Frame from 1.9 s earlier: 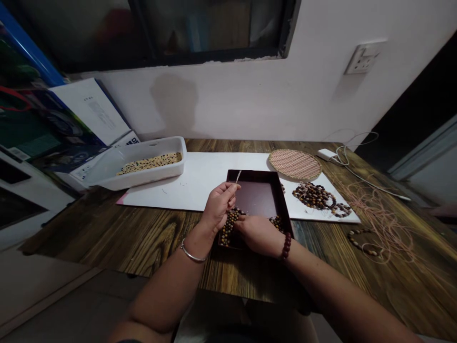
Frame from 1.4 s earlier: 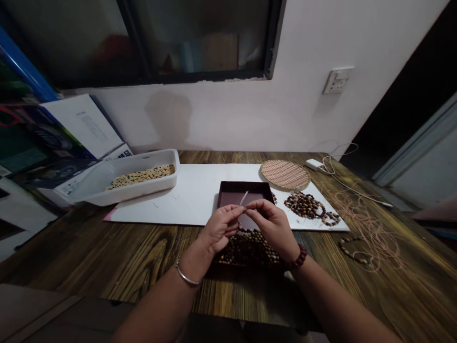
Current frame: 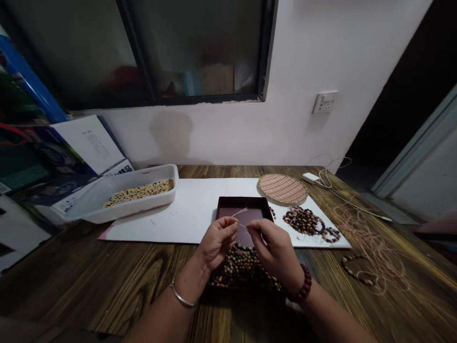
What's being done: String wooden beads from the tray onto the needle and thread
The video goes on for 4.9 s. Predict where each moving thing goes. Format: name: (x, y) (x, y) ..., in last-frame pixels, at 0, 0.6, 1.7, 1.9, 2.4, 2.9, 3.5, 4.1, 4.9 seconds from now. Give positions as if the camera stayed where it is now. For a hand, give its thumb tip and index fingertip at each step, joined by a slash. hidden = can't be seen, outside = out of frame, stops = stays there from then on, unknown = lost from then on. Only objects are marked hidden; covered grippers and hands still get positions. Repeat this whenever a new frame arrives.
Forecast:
small wooden bead: (247, 226) (247, 227) (244, 227) (245, 225) (242, 229) (242, 231) (240, 229) stops
left hand: (240, 226)/(237, 224) (240, 225)/(237, 224) (242, 228)/(242, 222) (238, 226)/(240, 222) (235, 218)/(233, 225) stops
right hand: (253, 229)/(246, 232) (252, 231)/(246, 235) (247, 227)/(249, 236) (248, 225)/(251, 235) (247, 231)/(244, 237) (248, 233)/(245, 239) (246, 234)/(240, 237) (243, 233)/(243, 241) (241, 233)/(236, 233)

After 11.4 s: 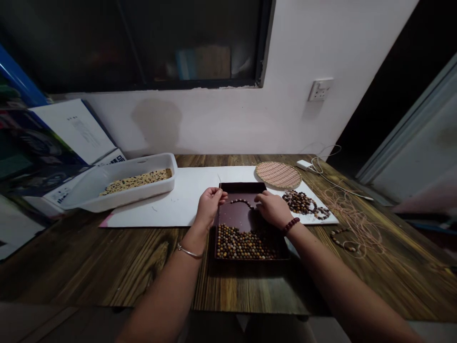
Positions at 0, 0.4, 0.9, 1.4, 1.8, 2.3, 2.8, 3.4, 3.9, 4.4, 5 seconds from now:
right hand: (261, 202)/(258, 204) (250, 335)/outside unknown

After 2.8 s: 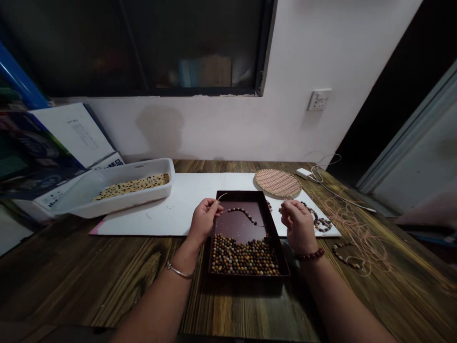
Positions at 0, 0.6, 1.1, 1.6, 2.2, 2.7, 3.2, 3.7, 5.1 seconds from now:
left hand: (220, 202)/(219, 205) (220, 202)/(219, 205) (221, 201)/(219, 205) (220, 201)/(219, 205) (220, 202)/(219, 204) (221, 202)/(221, 205) (228, 206)/(226, 210) (228, 205)/(226, 208) (235, 212)/(234, 214)
right hand: (283, 203)/(286, 209) (282, 203)/(285, 210) (282, 203)/(286, 210) (281, 203)/(285, 209) (281, 203)/(285, 209) (262, 212)/(264, 215) (240, 239)/(238, 242) (234, 241)/(234, 245) (252, 216)/(245, 218)

